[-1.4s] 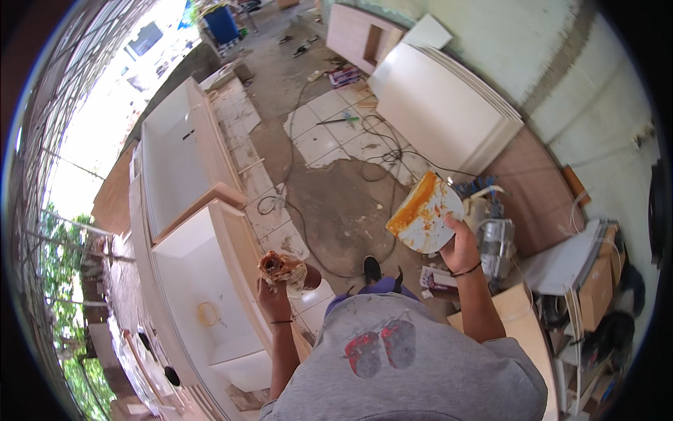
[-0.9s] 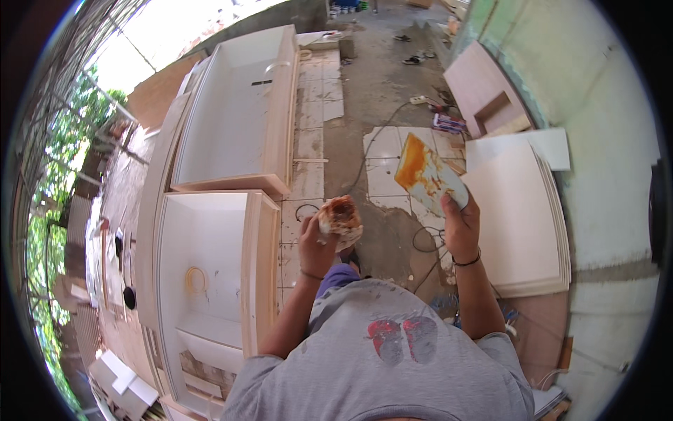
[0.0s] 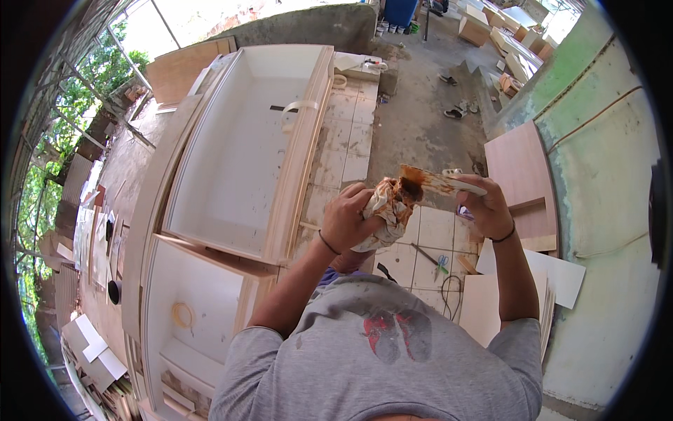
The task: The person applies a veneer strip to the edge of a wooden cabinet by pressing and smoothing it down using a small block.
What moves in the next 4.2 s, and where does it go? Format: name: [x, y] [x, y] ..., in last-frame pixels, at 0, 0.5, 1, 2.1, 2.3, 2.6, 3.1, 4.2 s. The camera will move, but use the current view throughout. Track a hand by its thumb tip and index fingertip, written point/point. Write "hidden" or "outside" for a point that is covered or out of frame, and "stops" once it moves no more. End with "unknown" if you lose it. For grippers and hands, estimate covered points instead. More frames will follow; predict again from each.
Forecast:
glue bottle wrapped in stained plastic: [387, 215] [385, 145] [360, 94] [372, 72] [371, 67] [363, 61] [351, 111] [345, 172]
white glue-stained spreader: [440, 183] [421, 114] [418, 98] [407, 44] [410, 57] [429, 64] [435, 114] [363, 146]
left hand: [380, 219]/[378, 197] [376, 139]/[375, 124] [350, 84]/[350, 73] [370, 66]/[364, 56] [368, 59]/[361, 52] [361, 53]/[356, 48] [349, 110]/[347, 98] [339, 187]/[327, 182]
right hand: [455, 199]/[444, 184] [439, 125]/[426, 112] [436, 104]/[422, 94] [415, 42]/[413, 37] [417, 55]/[414, 49] [434, 59]/[431, 55] [451, 110]/[441, 111] [368, 154]/[362, 147]

